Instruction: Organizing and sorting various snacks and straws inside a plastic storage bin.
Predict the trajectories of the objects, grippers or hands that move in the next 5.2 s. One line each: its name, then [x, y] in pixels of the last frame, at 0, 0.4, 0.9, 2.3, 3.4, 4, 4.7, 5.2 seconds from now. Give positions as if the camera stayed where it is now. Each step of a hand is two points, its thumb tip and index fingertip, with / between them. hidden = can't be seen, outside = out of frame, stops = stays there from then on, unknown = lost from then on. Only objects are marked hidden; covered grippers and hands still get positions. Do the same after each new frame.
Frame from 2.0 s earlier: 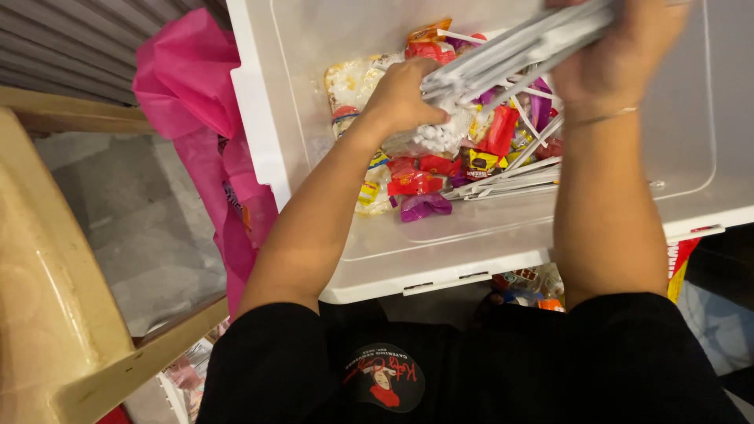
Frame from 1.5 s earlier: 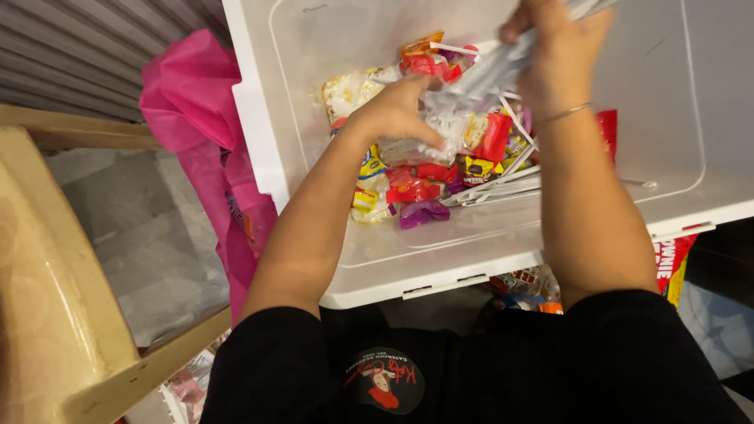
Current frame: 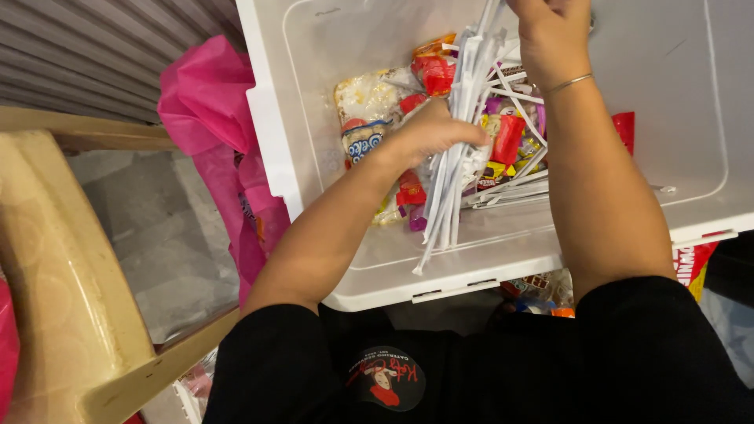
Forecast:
clear plastic bag of wrapped straws: [469, 159] [422, 116] [412, 127] [446, 137] [425, 128] [410, 95] [410, 73] [408, 72]
bundle of white paper-wrapped straws: [461, 124] [471, 126] [435, 112] [521, 56] [421, 77] [413, 64] hidden hidden
left hand: [483, 138]/[480, 131] [489, 146]/[488, 139] [432, 63]/[433, 64] [428, 119]/[437, 82] [432, 88]/[427, 43] [406, 71]/[405, 41] [403, 72]/[387, 33] [399, 75]/[390, 37]
right hand: outside/[521, 6] outside/[530, 9] [457, 59]/[466, 38] [496, 34]/[506, 36] [418, 89]/[423, 37] [409, 121]/[403, 73] [411, 118]/[407, 106] [418, 124]/[410, 100]

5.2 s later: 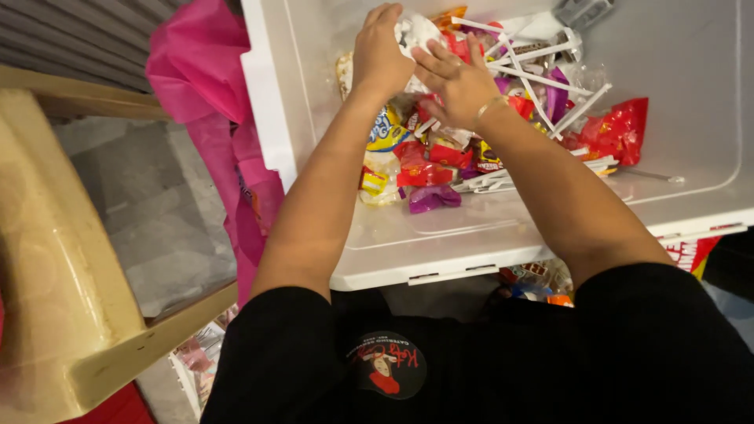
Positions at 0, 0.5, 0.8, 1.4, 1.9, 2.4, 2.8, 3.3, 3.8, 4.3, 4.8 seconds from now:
clear plastic bag of wrapped straws: [415, 47] [416, 55] [412, 66] [400, 5] [402, 5] [405, 7] [402, 12] [442, 46] [437, 91] [430, 76] [423, 65]
small bunch of white paper-wrapped straws: [528, 68] [528, 68] [528, 68] [484, 21] outside [462, 54] [496, 43] outside outside outside outside
left hand: [404, 50]/[397, 8] [382, 48]/[396, 42] [370, 46]/[380, 40] [369, 1]/outside outside [371, 3]/outside [373, 10]/[371, 5] [410, 37]/[423, 22] [428, 59]/[439, 52] [405, 46]/[421, 28] [395, 38]/[407, 16]
right hand: [423, 103]/[415, 76] [458, 46]/[454, 44] [534, 4]/[547, 3] [493, 54]/[489, 31] [530, 27]/[542, 7] [453, 97]/[445, 64] [480, 80]/[488, 76] outside outside outside [507, 10]/[517, 5]

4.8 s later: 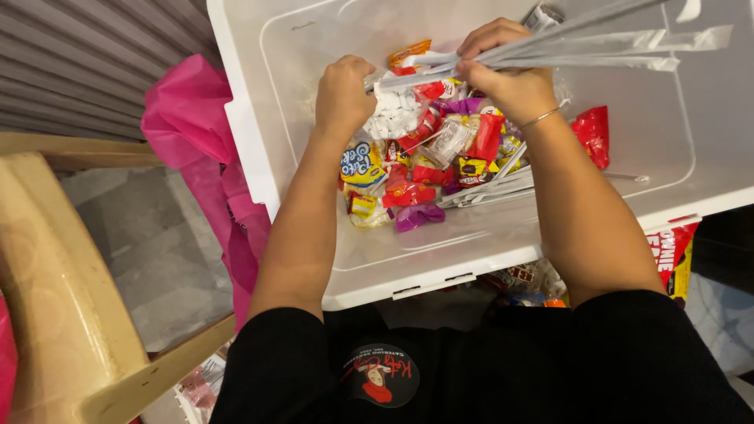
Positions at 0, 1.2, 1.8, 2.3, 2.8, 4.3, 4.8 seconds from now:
clear plastic bag of wrapped straws: [394, 113] [430, 126] [406, 121] [410, 113] [409, 114] [427, 97] [423, 113]
small bunch of white paper-wrapped straws: [530, 53] [471, 60] [401, 78] hidden hidden hidden hidden
bundle of white paper-wrapped straws: [495, 188] [495, 188] [495, 188] [495, 188] [513, 195] [564, 24] [535, 34]
left hand: [365, 92]/[374, 71] [408, 102]/[418, 74] [408, 78]/[413, 45] [380, 98]/[383, 93] [382, 96]/[386, 96] [417, 67]/[412, 68] [400, 95]/[394, 82]
right hand: [458, 71]/[466, 67] [480, 37]/[553, 10] [398, 120]/[424, 41] [519, 172]/[499, 153] [530, 193]/[526, 186] outside/[523, 24] [448, 43]/[455, 41]

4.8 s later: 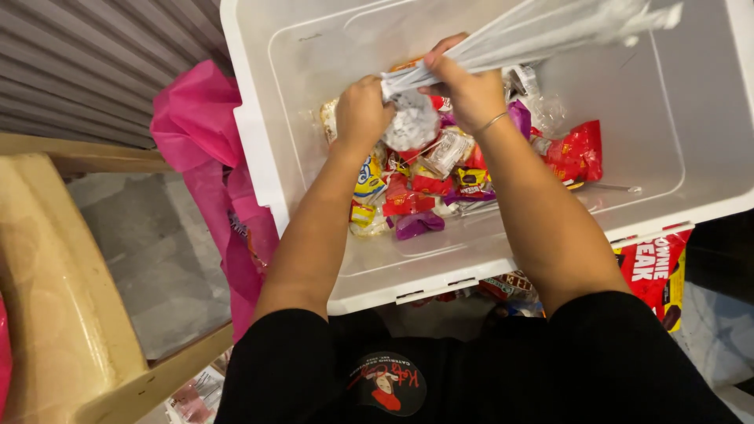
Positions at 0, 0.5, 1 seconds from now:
bundle of white paper-wrapped straws: [512, 45] [506, 44] [463, 45]
left hand: [389, 104]/[383, 92] [389, 99]/[388, 74] [399, 103]/[400, 71]
right hand: [433, 53]/[440, 53] [437, 69]/[444, 61] [417, 62]/[427, 55]

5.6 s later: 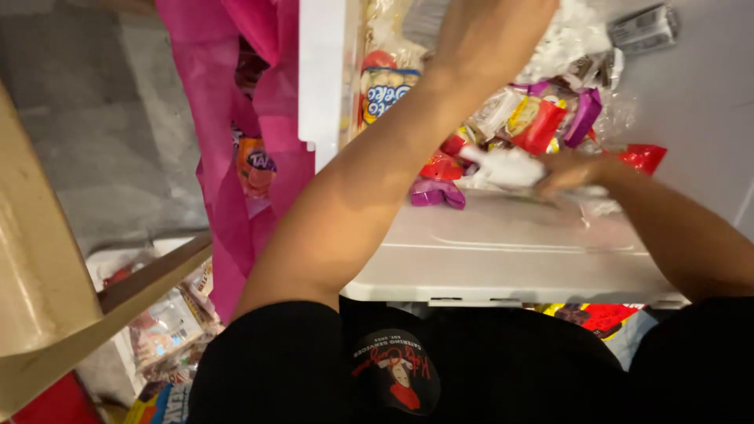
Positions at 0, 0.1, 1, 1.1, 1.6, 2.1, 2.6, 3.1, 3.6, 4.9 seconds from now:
clear plastic bag of wrapped straws: hidden hidden [546, 60] [549, 70] [550, 89] [560, 109] [538, 118] [541, 128] [528, 130] [530, 132]
thick bundle of white paper-wrapped straws: [536, 174] [575, 148] [637, 54] [623, 52] [635, 69] [642, 38] [719, 51] [737, 49] outside [663, 28]
right hand: [539, 195]/[534, 178] [571, 175]/[575, 170] [582, 53]/[616, 33] [579, 52]/[598, 32] [593, 66]/[601, 61] [607, 63]/[616, 58] [668, 40]/[664, 42] [719, 9]/outside [732, 8]/[729, 29] [595, 60]/[601, 39]

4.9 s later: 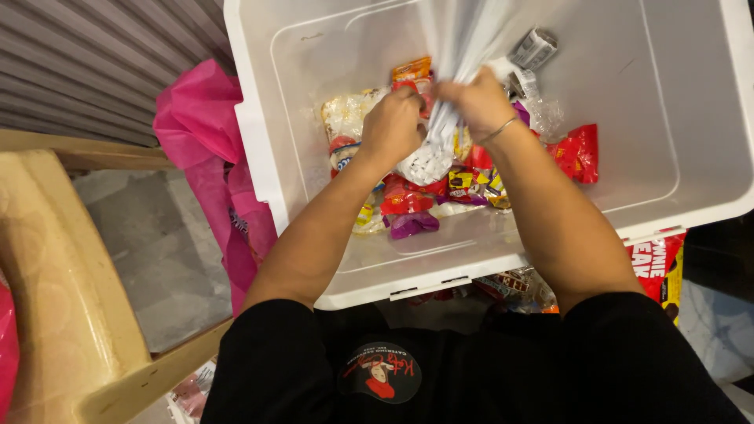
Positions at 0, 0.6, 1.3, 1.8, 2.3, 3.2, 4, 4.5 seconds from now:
clear plastic bag of wrapped straws: [426, 155] [425, 152] [431, 152] [427, 148] [425, 152] [433, 142] [432, 142] [425, 139]
thick bundle of white paper-wrapped straws: [462, 57] [490, 49] [493, 49] [504, 81] [473, 71] [458, 65] [428, 93] [424, 92]
left hand: [415, 123]/[417, 111] [415, 124]/[416, 107] [425, 131]/[424, 103] [418, 124]/[414, 103] [419, 113]/[414, 98] [424, 115]/[419, 95] [431, 113]/[427, 88] [421, 110]/[416, 82]
right hand: [429, 93]/[429, 78] [431, 64]/[435, 69] [450, 52]/[449, 64] [420, 96]/[427, 102] [419, 101]/[423, 104] [417, 73]/[478, 31] [430, 69]/[438, 35] [410, 107]/[419, 43]

